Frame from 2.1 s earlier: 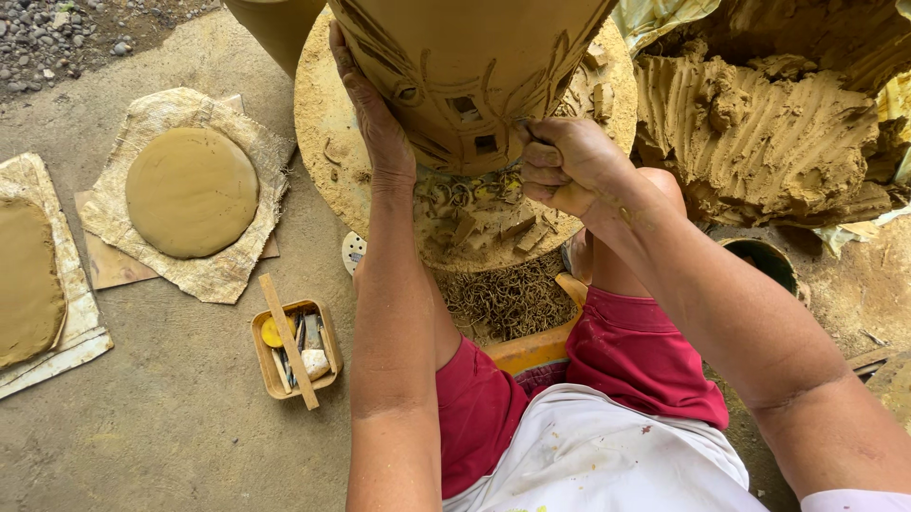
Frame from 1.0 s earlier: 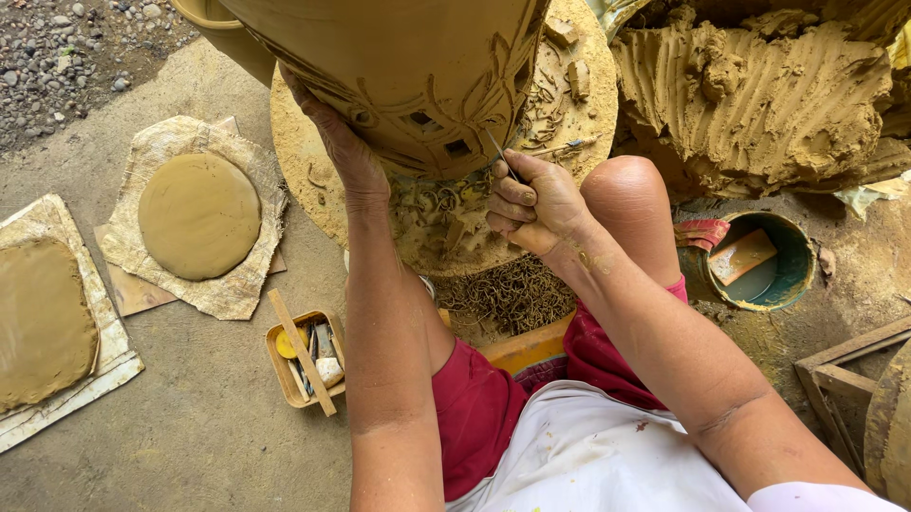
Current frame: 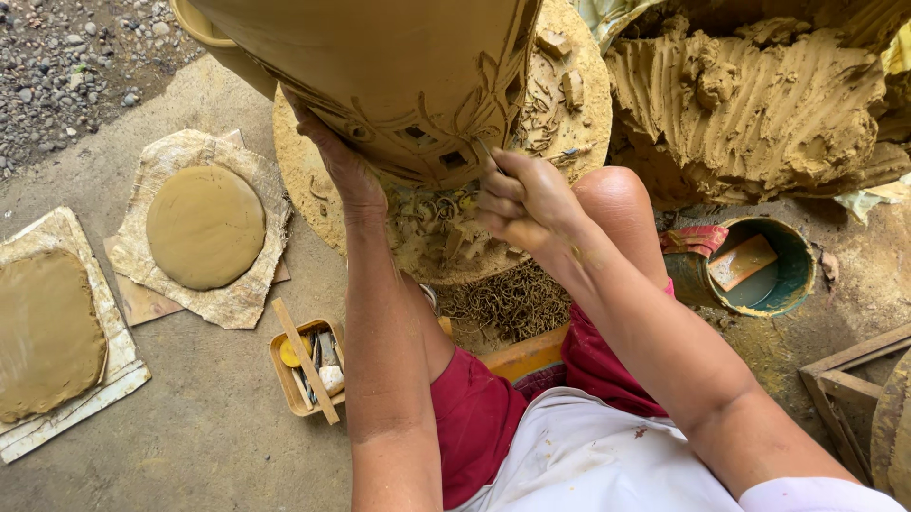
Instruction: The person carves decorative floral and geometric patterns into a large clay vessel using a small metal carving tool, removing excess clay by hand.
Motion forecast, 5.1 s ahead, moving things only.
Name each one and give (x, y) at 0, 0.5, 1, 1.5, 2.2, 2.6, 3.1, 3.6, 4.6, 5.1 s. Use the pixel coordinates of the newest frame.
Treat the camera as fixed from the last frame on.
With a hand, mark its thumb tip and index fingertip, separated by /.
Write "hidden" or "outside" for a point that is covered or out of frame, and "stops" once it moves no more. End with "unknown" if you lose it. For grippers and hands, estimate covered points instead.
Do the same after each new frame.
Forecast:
right hand: (496, 148)/(504, 169) (511, 149)/(511, 176) (495, 135)/(492, 156) (527, 152)/(531, 156) (519, 154)/(525, 149) (522, 151)/(518, 127) (520, 143)/(515, 133) (524, 149)/(528, 162) (517, 153)/(523, 154) (511, 142)/(510, 146)

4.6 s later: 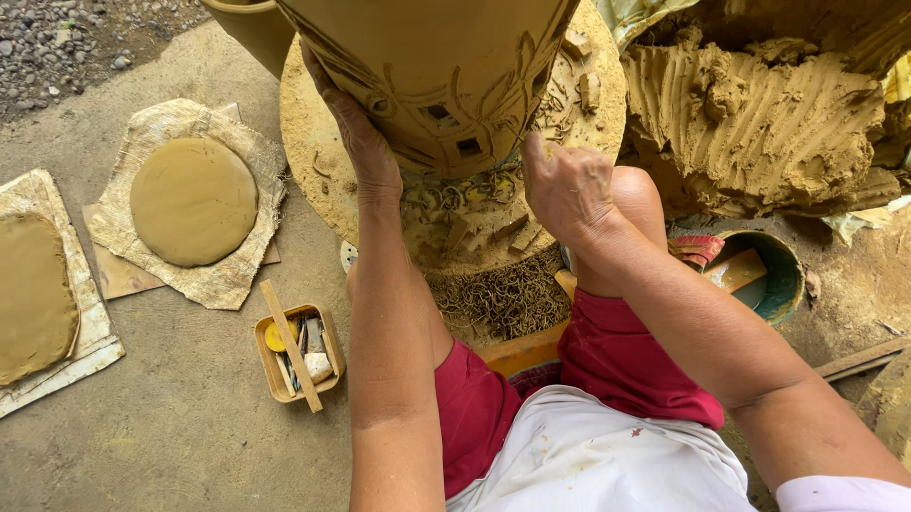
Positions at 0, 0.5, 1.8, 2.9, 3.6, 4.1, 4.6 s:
right hand: (535, 147)/(541, 148) (528, 136)/(526, 139) (535, 146)/(529, 163) (518, 133)/(518, 148) (514, 140)/(518, 155) (531, 155)/(523, 172) (518, 136)/(512, 153)

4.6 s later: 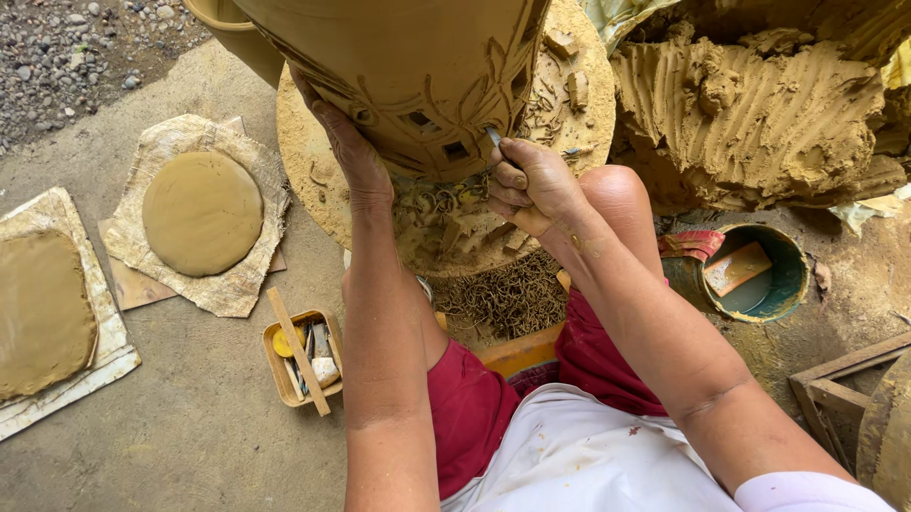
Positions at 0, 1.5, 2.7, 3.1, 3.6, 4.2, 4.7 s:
small metal carving knife: (497, 141) (487, 134) (480, 139) (482, 136) (514, 151) (509, 140) (499, 254)
left hand: (314, 115)/(293, 68) (315, 110)/(292, 66) (316, 110)/(293, 65) (321, 112)/(296, 64) (319, 107)/(293, 59) (316, 126)/(276, 99) (462, 247)/(454, 238)
right hand: (506, 139)/(499, 156) (493, 124)/(496, 147) (490, 135)/(483, 149) (494, 128)/(490, 142) (518, 162)/(530, 179) (513, 152)/(529, 159) (525, 263)/(519, 258)

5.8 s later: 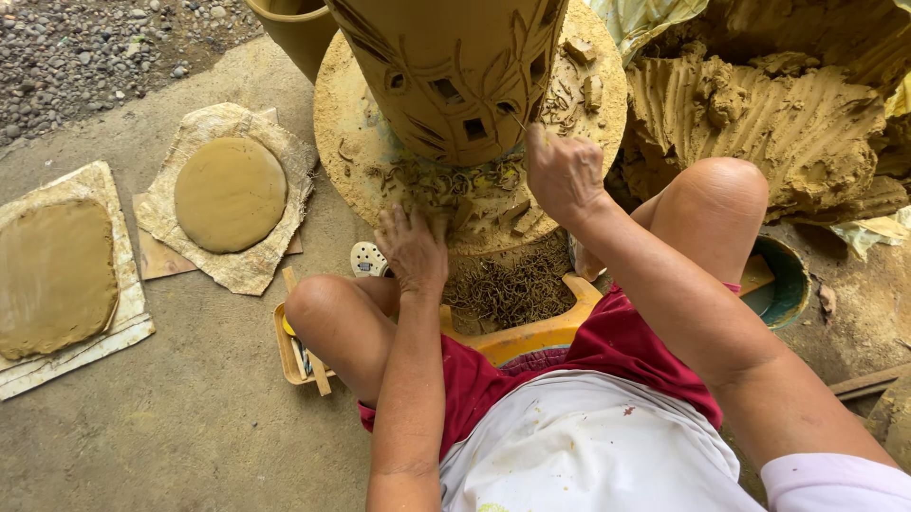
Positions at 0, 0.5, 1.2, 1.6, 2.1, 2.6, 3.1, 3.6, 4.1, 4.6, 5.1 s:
small metal carving knife: hidden hidden hidden (546, 187) (527, 113) (529, 108) (526, 108) (524, 105) (525, 98) (518, 93) (514, 94)
left hand: (442, 218)/(413, 204) (445, 235)/(418, 218) (494, 237)/(493, 232) (401, 193)/(388, 192) (453, 129)/(339, 87) (462, 122)/(364, 82) (465, 124)/(364, 81) (464, 129)/(351, 78) (465, 126)/(358, 59) stops
right hand: (534, 138)/(539, 150) (524, 121)/(534, 128) (529, 238)/(519, 225) (555, 197)/(552, 200) (537, 121)/(537, 147) (536, 111)/(540, 133) (539, 112)/(535, 136) (537, 109)/(531, 136) (537, 96)/(534, 129) (528, 91)/(524, 117) (512, 97)/(508, 119)

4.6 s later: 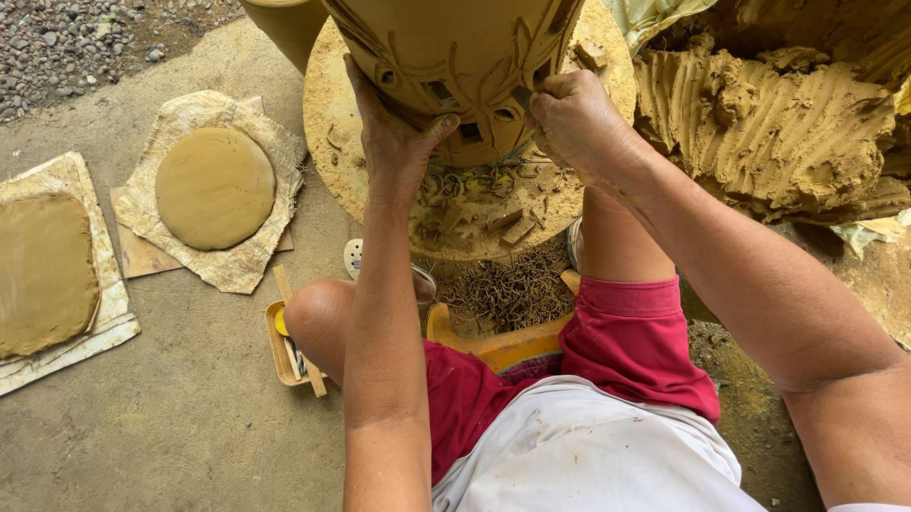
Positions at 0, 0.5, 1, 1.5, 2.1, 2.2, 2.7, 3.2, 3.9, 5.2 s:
small metal carving knife: (524, 97) (519, 98) (511, 108) (504, 119) (533, 104) (532, 104) (531, 99) (521, 97) (499, 103) hidden
right hand: (535, 95)/(529, 123) (517, 101)/(512, 125) (503, 108)/(496, 129) (506, 130)/(497, 153) (546, 104)/(545, 132) (545, 106)/(544, 134) (543, 101)/(541, 131) (526, 92)/(522, 118) (498, 109)/(498, 136) (539, 116)/(556, 124)

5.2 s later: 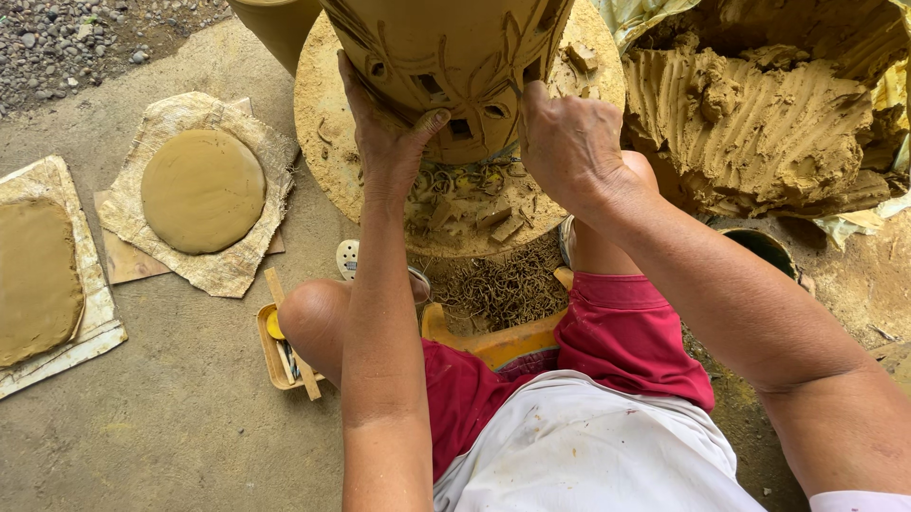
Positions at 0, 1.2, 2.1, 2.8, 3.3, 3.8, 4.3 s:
small metal carving knife: hidden (511, 96) (509, 104) (536, 106) (518, 79) (516, 75) (509, 67)
left hand: (452, 121)/(345, 55) (457, 121)/(347, 54) (460, 119)/(344, 54) (448, 123)/(324, 52) (460, 121)/(340, 55) stops
right hand: (531, 112)/(548, 119) (516, 99)/(510, 127) (518, 105)/(508, 131) (545, 116)/(554, 144) (530, 89)/(541, 119) (528, 76)/(525, 109) (518, 67)/(524, 96)

